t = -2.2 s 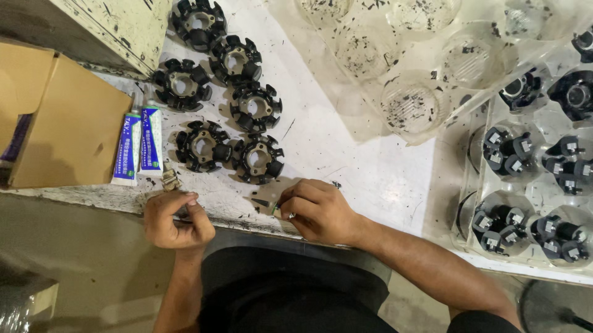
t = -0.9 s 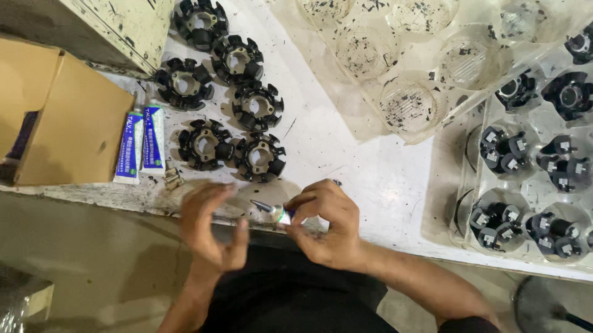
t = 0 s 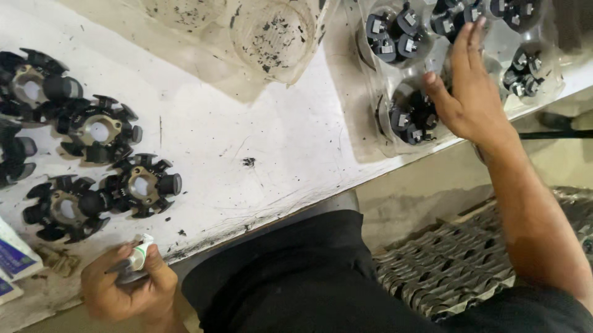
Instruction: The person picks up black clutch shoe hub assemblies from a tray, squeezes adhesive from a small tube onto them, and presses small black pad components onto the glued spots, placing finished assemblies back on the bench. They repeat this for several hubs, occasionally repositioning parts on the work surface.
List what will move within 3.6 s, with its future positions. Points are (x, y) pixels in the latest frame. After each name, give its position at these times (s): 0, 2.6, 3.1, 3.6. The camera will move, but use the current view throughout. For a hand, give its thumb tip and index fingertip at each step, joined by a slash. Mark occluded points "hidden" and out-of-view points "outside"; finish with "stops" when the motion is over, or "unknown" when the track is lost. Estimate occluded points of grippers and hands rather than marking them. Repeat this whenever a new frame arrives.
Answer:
small adhesive tube with dark nozzle: (135, 259) (143, 226) (143, 224) (116, 226)
left hand: (150, 245)/(128, 255) (144, 222)/(130, 216) (148, 225)/(133, 224) (132, 222)/(88, 226)

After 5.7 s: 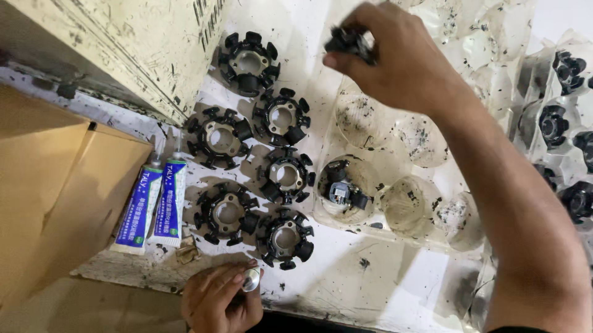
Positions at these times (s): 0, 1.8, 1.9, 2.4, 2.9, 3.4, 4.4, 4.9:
small adhesive tube with dark nozzle: (249, 279) (249, 284) (249, 284) (248, 297) (247, 300) (247, 303) (241, 303) (235, 299)
clear plastic tray filled with black parts: (565, 148) (565, 148) (565, 148) (565, 148) (565, 148) (565, 148) (565, 148) outside
bunch of small black pads: (350, 43) (353, 119) stops
bunch of small black pads: hidden outside outside (389, 74) (422, 139) (411, 148) stops
left hand: (252, 269)/(240, 269) (249, 282)/(242, 277) (255, 278)/(237, 279) (256, 285)/(235, 294) (256, 287)/(230, 300) (257, 288)/(231, 304) (252, 289)/(223, 306) (244, 285)/(214, 304)
right hand: (329, 59)/(345, 38) outside (296, 0)/outside (392, 90)/(393, 71) (425, 156)/(424, 135) (415, 192)/(427, 167) (382, 274)/(400, 244) (513, 181)/(533, 167)

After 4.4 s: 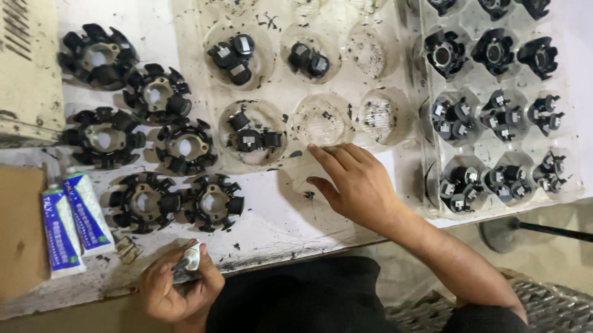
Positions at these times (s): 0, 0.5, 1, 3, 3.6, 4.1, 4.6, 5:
mostly empty clear plastic tray: (301, 51) (301, 51) (301, 51) (301, 51) (301, 51) (301, 51) (301, 51) (319, 49)
clear plastic tray filled with black parts: (496, 74) (507, 80) (502, 87) hidden hidden hidden hidden hidden
left hand: (203, 245)/(164, 264) (200, 247)/(162, 268) (197, 249)/(160, 270) (193, 236)/(183, 240) (197, 246)/(191, 248) (199, 244)/(187, 245) (206, 234)/(167, 255) (208, 240)/(173, 264)
right hand: (311, 181)/(311, 145) (415, 47)/(425, 24) (409, 43)/(412, 28) unknown

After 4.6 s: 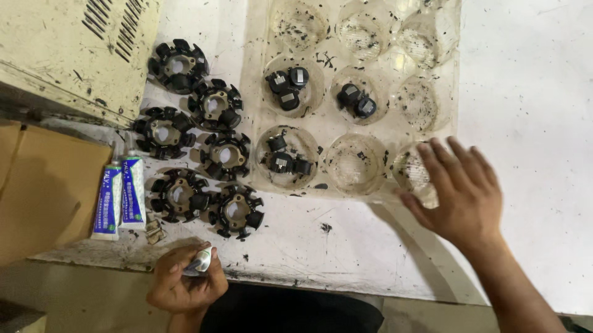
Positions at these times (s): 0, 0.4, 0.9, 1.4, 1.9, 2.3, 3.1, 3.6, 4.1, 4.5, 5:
small adhesive tube with dark nozzle: (200, 261) (200, 266) (197, 269) (200, 267) (291, 283) (324, 292) (389, 281) (384, 278) (372, 285) (371, 282) (361, 276)
mostly empty clear plastic tray: (359, 69) (356, 106) (380, 134) (393, 135) (423, 158) stops
small black pad with metal core: (303, 167) (303, 167) (303, 167) (303, 167) (303, 167) (303, 167) (329, 208) (350, 242) (308, 261) (305, 267) (295, 264)
left hand: (213, 248)/(172, 260) (213, 254)/(173, 271) (211, 257)/(172, 275) (212, 254)/(171, 266) (288, 288)/(271, 267) (320, 300)/(310, 269) (339, 224)/(343, 216) (355, 255)/(347, 241) (328, 277)/(312, 257) (322, 284)/(308, 243) (313, 276)/(299, 247)
right hand: (407, 190)/(428, 150) (373, 211)/(385, 178) (407, 240)/(408, 214) (420, 251)/(424, 223) (325, 310)/(339, 287) (332, 302)/(341, 298) (386, 291)/(401, 293) (383, 284)/(397, 275) (369, 289)/(382, 285) (371, 288)/(386, 289) (360, 284)/(376, 287)

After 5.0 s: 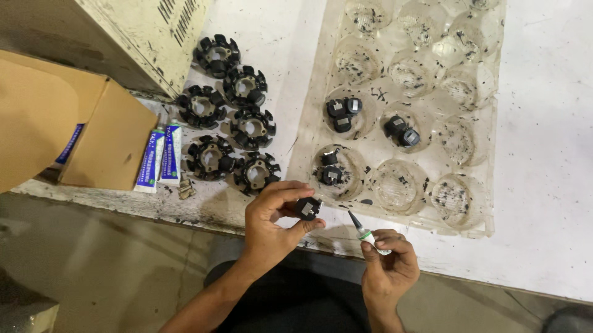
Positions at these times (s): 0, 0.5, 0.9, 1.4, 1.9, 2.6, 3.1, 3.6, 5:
small adhesive tube with dark nozzle: (366, 236) (364, 236) (361, 235) (360, 236) (361, 239) (364, 243) (363, 244) (362, 247) (353, 268)
small black pad with metal core: (308, 209) (308, 209) (306, 209) (306, 209) (304, 212) (306, 214) (306, 215) (307, 218) (323, 235)
left hand: (323, 221)/(312, 191) (319, 220)/(314, 194) (317, 220)/(313, 194) (317, 222)/(312, 196) (315, 224)/(310, 198) (316, 227)/(312, 201) (316, 228)/(312, 201) (317, 232)/(313, 205) (325, 252)/(331, 221)
right hand: (365, 244)/(379, 245) (361, 242)/(376, 244) (359, 242)/(374, 244) (358, 242)/(373, 245) (359, 247)/(374, 249) (363, 251)/(377, 254) (361, 253)/(375, 254) (359, 256)/(375, 259) (366, 274)/(369, 278)

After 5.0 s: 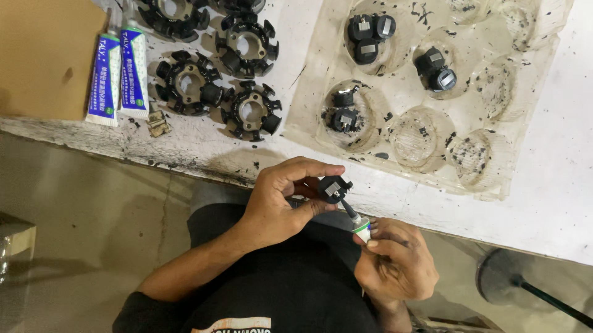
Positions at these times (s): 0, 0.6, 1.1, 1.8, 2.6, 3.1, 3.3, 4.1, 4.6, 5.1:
small adhesive tube with dark nozzle: (360, 225) (371, 226) (371, 226) (371, 230) (403, 237) (399, 233) (399, 231) (390, 222) (389, 226) (362, 229)
small black pad with metal core: (333, 189) (336, 195) (343, 205) (341, 206) (351, 135) (373, 121) (369, 122) (367, 128) (375, 127) (375, 127)
left hand: (331, 206)/(343, 173) (340, 214)/(346, 177) (337, 222)/(351, 194) (332, 218)/(349, 197) (350, 155)/(354, 119) (370, 134)/(375, 109) (366, 136)/(369, 112) (362, 143)/(371, 115) (363, 171)/(363, 148) (355, 236)/(355, 215)
right hand: (373, 232)/(380, 238) (368, 226)/(391, 240) (368, 225)/(391, 239) (372, 228)/(391, 241) (401, 240)/(419, 254) (395, 235)/(417, 246) (395, 233)/(416, 244) (387, 226)/(406, 234) (388, 232)/(405, 240) (361, 239)/(371, 240)

